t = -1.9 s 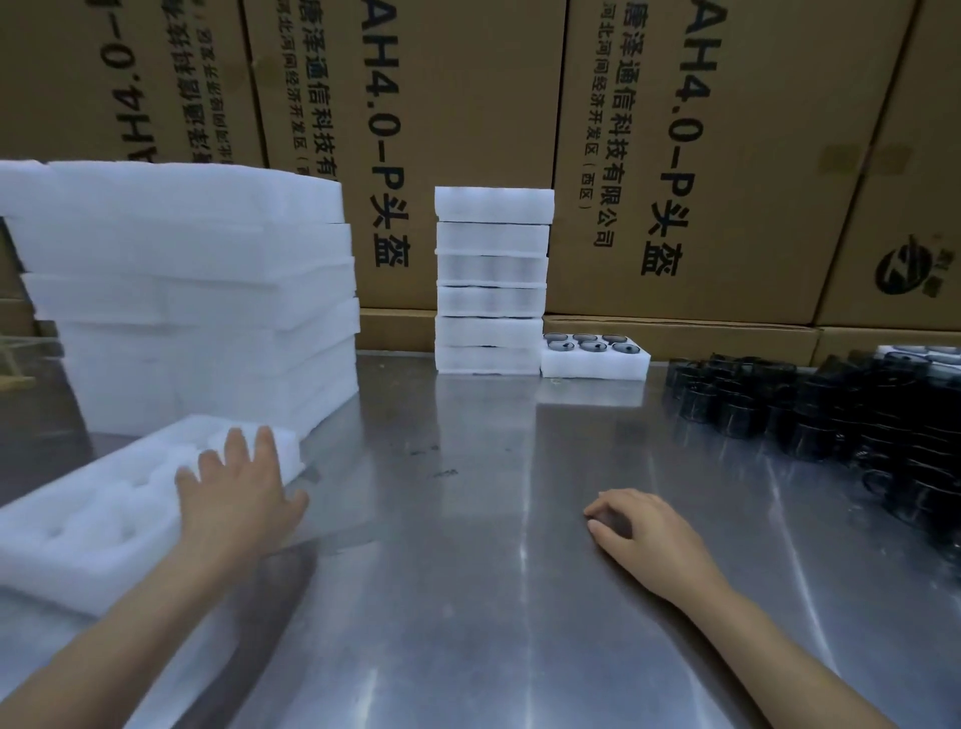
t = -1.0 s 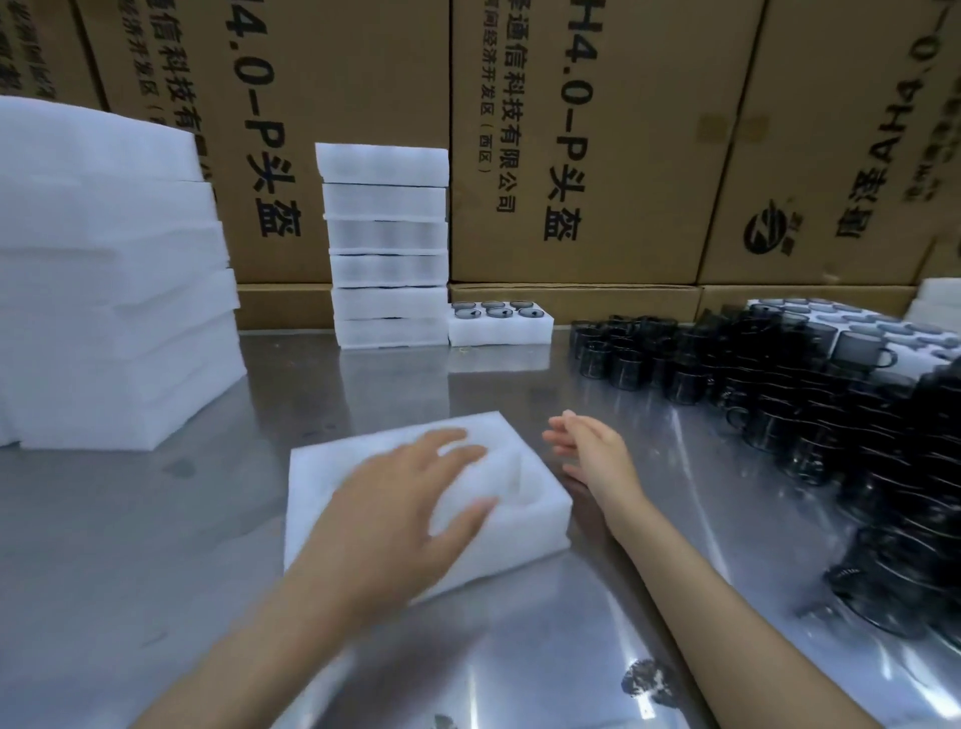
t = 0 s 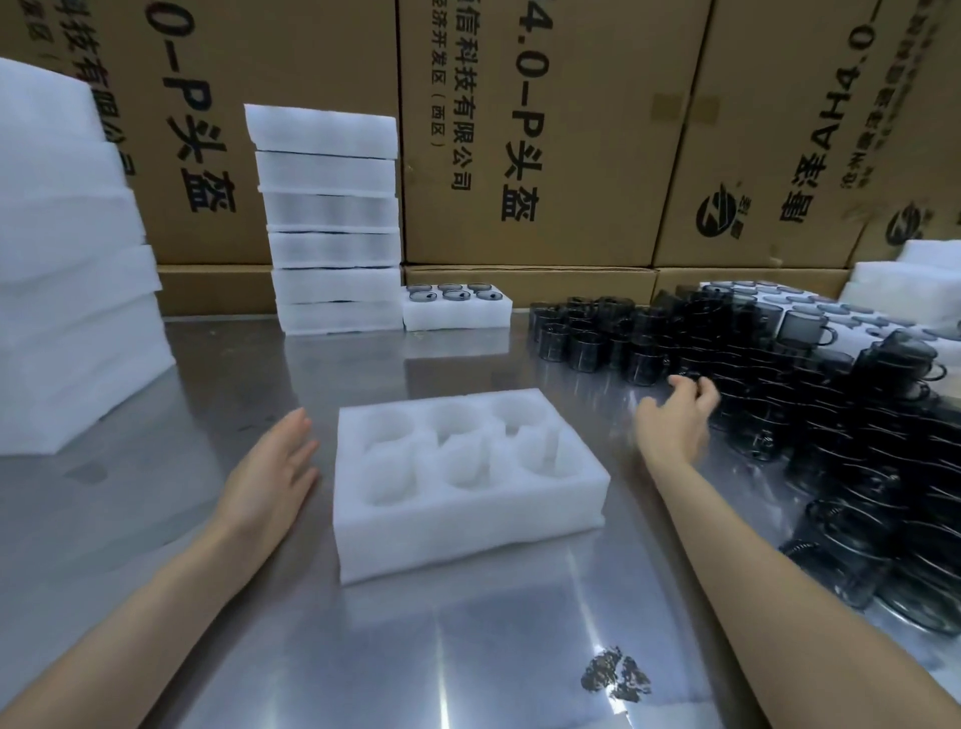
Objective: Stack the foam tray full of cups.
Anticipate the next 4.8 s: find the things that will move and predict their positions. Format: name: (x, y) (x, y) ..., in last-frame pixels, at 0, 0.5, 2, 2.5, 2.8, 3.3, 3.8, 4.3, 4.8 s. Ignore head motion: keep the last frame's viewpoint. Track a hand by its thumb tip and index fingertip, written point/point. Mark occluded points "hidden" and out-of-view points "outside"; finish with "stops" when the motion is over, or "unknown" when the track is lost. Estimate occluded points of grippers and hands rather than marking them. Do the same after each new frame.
smoky black glass cup: (718, 403) (677, 406) (366, 417) (376, 422) (378, 425) (383, 427) stops
smoky black glass cup: (841, 552) (841, 552) (841, 552) (841, 552) (841, 552) (841, 552) (841, 552) (754, 517) (645, 459)
left hand: (296, 414)/(306, 402) (338, 429)/(343, 411) (305, 405)/(338, 386) (333, 428)/(368, 390) (345, 434)/(367, 415) (348, 453)/(361, 419) (297, 430)/(329, 404) (308, 434)/(332, 409) (322, 440)/(355, 415)
right hand: (657, 401)/(672, 381) (663, 400)/(680, 381) (332, 400)/(395, 428) (409, 422)/(387, 388) (407, 431)/(382, 397) (394, 427)/(400, 400) (633, 444)/(673, 401) (645, 455)/(654, 462) (622, 441)/(660, 426)

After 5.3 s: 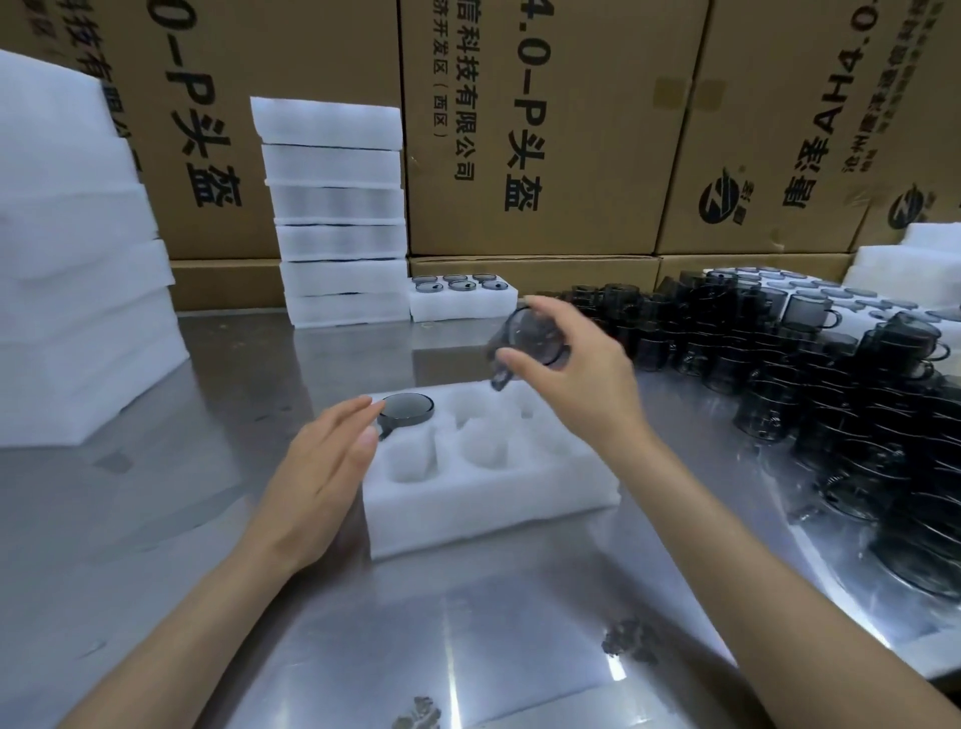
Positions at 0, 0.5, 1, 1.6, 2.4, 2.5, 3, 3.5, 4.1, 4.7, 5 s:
smoky black glass cup: (529, 343) (475, 384) (470, 386) (471, 405) stops
smoky black glass cup: hidden hidden hidden hidden hidden hidden (732, 399) (639, 389) (616, 373) (541, 386) (543, 386)
left hand: (368, 432)/(390, 399) (376, 430)/(401, 394) (432, 423)/(448, 364) (438, 445)/(469, 392) (419, 440)/(433, 404) (420, 441)/(435, 413) (415, 442)/(436, 427) (418, 443)/(434, 428) (431, 480)/(431, 433) (426, 475)/(431, 430) (461, 426)/(472, 390)
right hand: (500, 348)/(525, 297) (448, 385)/(455, 343) (485, 352)/(476, 318) (460, 395)/(467, 372) (601, 345)/(602, 324) (642, 372)/(655, 347) (684, 413)/(706, 385) (623, 396)/(626, 360) (608, 344)/(624, 349) (519, 362)/(521, 346) (531, 361)/(542, 331)

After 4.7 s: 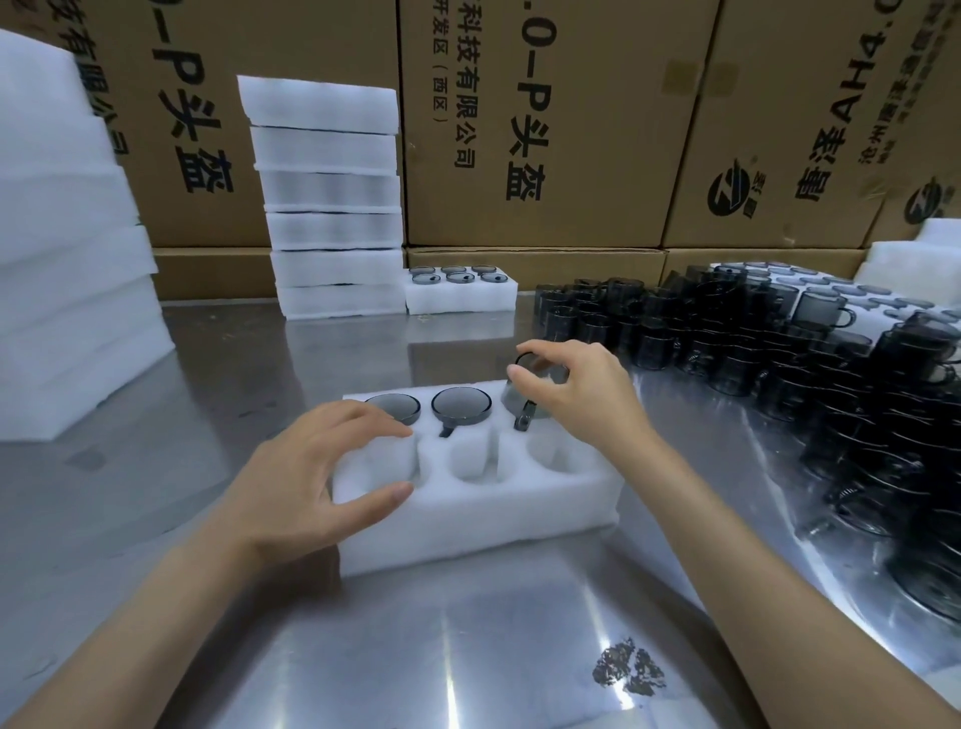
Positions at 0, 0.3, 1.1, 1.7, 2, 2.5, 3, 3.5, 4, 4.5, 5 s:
smoky black glass cup: hidden hidden hidden hidden hidden (709, 372) (683, 389) (558, 380) (428, 436) (387, 446) (386, 453)
left hand: (407, 484)/(416, 434) (445, 433)/(461, 392) (527, 445)/(527, 386) (422, 385)/(441, 373) (267, 408)/(292, 393) (313, 420)/(318, 405) (326, 427)/(334, 414) (366, 428)/(376, 399) (369, 413)/(398, 412) (353, 409)/(378, 390) (352, 416)/(393, 400)
right hand: (513, 362)/(516, 343) (525, 361)/(539, 328) (542, 400)/(525, 374) (651, 403)/(672, 375) (679, 392)/(704, 355) (690, 385)/(716, 370) (668, 387)/(679, 403) (558, 318)/(569, 366) (400, 393)/(406, 404) (343, 471)/(388, 402) (331, 492)/(405, 425)

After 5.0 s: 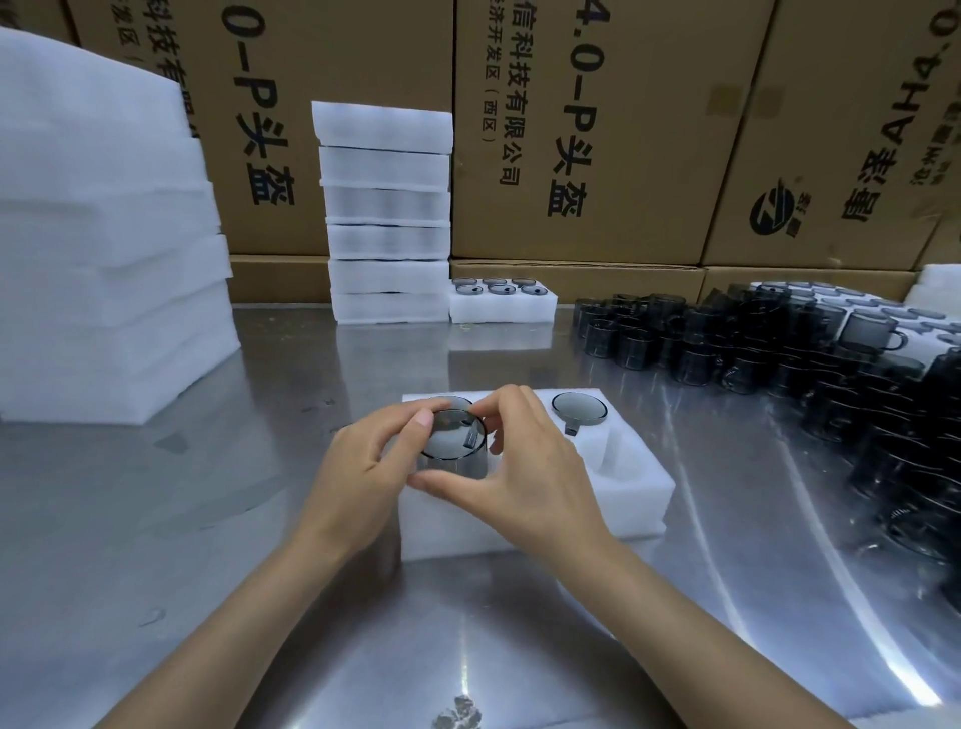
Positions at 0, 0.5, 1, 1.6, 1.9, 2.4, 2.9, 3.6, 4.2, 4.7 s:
smoky black glass cup: (452, 446) (452, 467) (460, 459) stops
smoky black glass cup: hidden hidden hidden hidden (779, 459) (672, 443) (559, 426) (541, 445) (543, 450) (537, 460)
left hand: (425, 411)/(459, 398) (447, 521)/(459, 466) (370, 449)/(408, 417) (349, 434)/(389, 425) (356, 435)/(395, 426) (368, 438)/(409, 434) (400, 447)/(438, 438) (436, 454)/(460, 434) (521, 497)/(533, 423) (518, 504)/(520, 468)
right hand: (406, 478)/(470, 422) (458, 489)/(441, 430) (571, 399)/(566, 362) (764, 456)/(821, 445) (690, 441)/(722, 402) (643, 439)/(680, 411) (545, 450)/(534, 375) (520, 468)/(525, 369) (549, 464)/(546, 378) (539, 470)/(528, 420)

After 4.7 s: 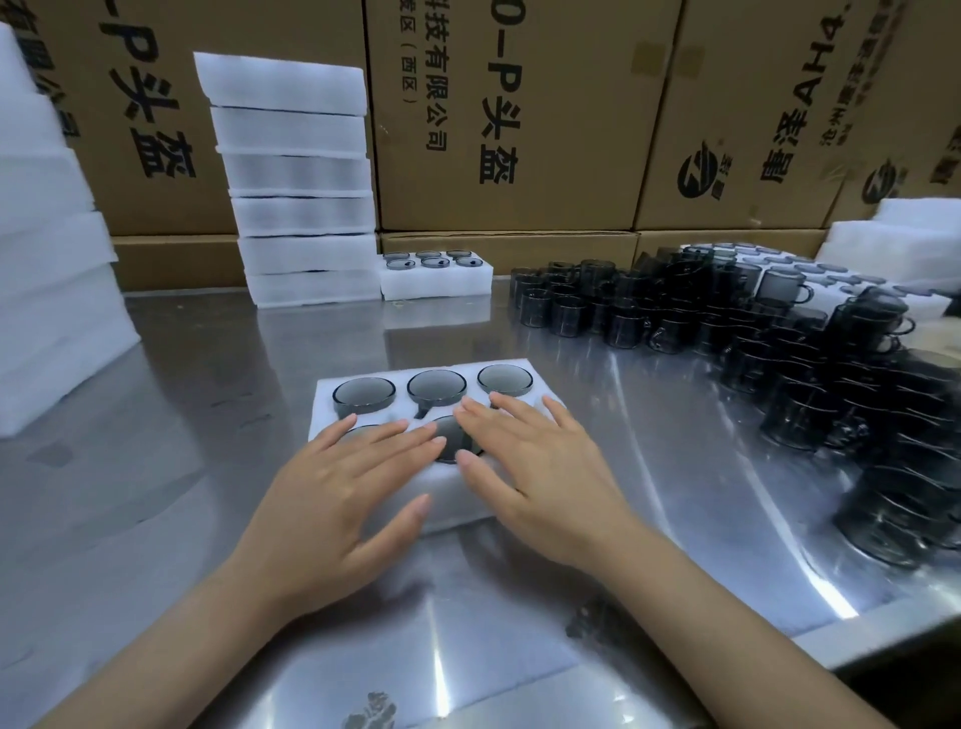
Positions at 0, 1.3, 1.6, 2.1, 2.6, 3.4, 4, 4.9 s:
white six-slot foam tray: (443, 448) (443, 448) (443, 448) (443, 448) (443, 448) (443, 448) (448, 452) (437, 309)
smoky black glass cup: (363, 394) (363, 394) (363, 394) (363, 394) (363, 394) (363, 394) (363, 394) (361, 276)
smoky black glass cup: (435, 386) (435, 386) (435, 386) (435, 386) (435, 386) (435, 386) (435, 386) (415, 264)
smoky black glass cup: (505, 379) (505, 379) (505, 379) (505, 379) (505, 379) (505, 379) (505, 379) (463, 246)
smoky black glass cup: (365, 439) (365, 439) (365, 439) (365, 439) (365, 439) (365, 439) (365, 439) (383, 307)
smoky black glass cup: (455, 439) (456, 438) (456, 438) (456, 438) (456, 438) (456, 438) (456, 438) (446, 293)
smoky black glass cup: (886, 522) (765, 457) (659, 404) (605, 365) (539, 415) (528, 428) (534, 429) (501, 276)
left hand: (431, 487)/(440, 448) (406, 478)/(435, 443) (406, 477)/(435, 445) (406, 475)/(434, 445) (406, 474)/(434, 446) (510, 482)/(513, 441) (387, 412)/(368, 371) (370, 323)/(370, 298)
right hand: (457, 449)/(447, 398) (651, 400)/(658, 376) (612, 391)/(596, 362) (586, 371)/(614, 310) (521, 432)/(528, 363) (539, 433)/(520, 387) (576, 401)/(577, 458) (463, 301)/(458, 311)

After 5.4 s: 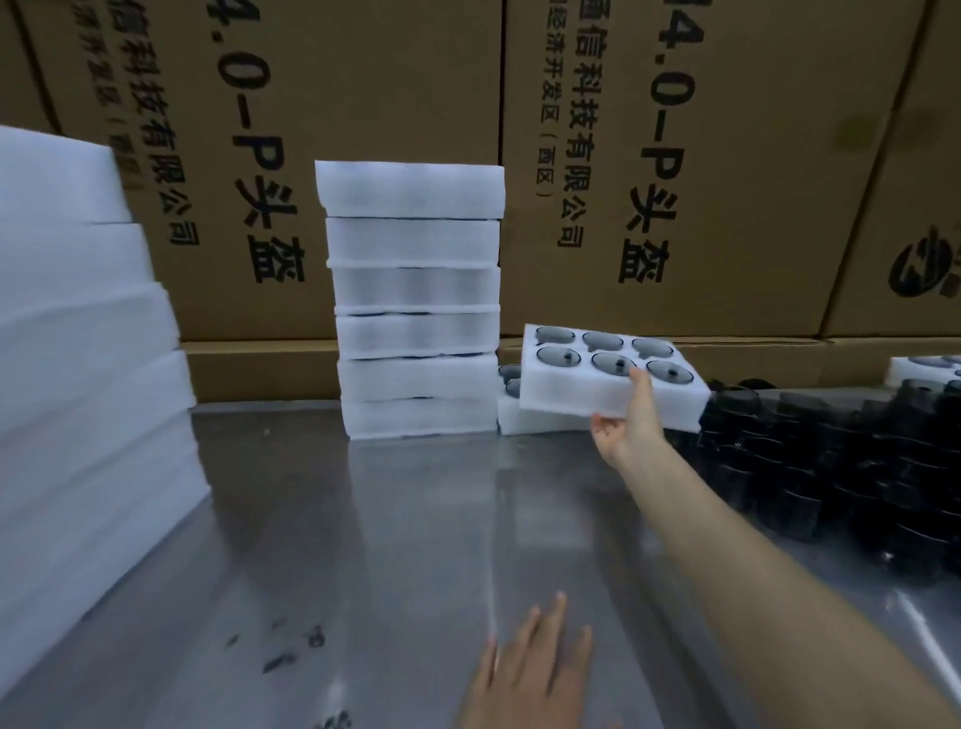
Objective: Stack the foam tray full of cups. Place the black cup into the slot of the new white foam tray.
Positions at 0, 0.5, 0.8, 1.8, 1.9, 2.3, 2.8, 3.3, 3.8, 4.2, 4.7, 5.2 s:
white six-slot foam tray: (613, 376) (582, 362) (578, 360) (577, 371) stops
smoky black glass cup: (554, 334) (527, 341) (520, 333) (519, 341) (519, 341) (519, 341) (519, 341) (519, 341) (519, 341) hidden hidden hidden
smoky black glass cup: (602, 341) (566, 336) (561, 332) (561, 340) (561, 340) (561, 340) (561, 340) (561, 340) (561, 340) hidden hidden hidden
smoky black glass cup: (652, 347) (608, 333) (602, 330) (601, 338) (601, 338) (601, 338) (601, 338) (601, 338) (601, 338) hidden hidden hidden
smoky black glass cup: (559, 356) (533, 349) (529, 344) (526, 352) stops
smoky black glass cup: (613, 364) (581, 344) (575, 343) (572, 351) stops
smoky black glass cup: (668, 371) (626, 339) (621, 342) (616, 350) stops
white six-slot foam tray: (57, 177) (57, 177) (57, 177) (57, 177) (57, 177) (57, 177) (57, 177) outside outside (533, 308) outside outside
left hand: outside/(616, 702) (619, 662)/(609, 703) (590, 630)/(612, 695) (603, 659)/(612, 710) outside/(611, 721) (601, 675)/(590, 641) outside outside outside unknown
right hand: (618, 359)/(609, 381) (586, 337)/(586, 361) (584, 345)/(578, 365) (559, 402)/(549, 421) (558, 417)/(549, 435) (602, 530)/(599, 568) outside outside outside outside (866, 667)/(819, 654) (842, 616)/(807, 602)

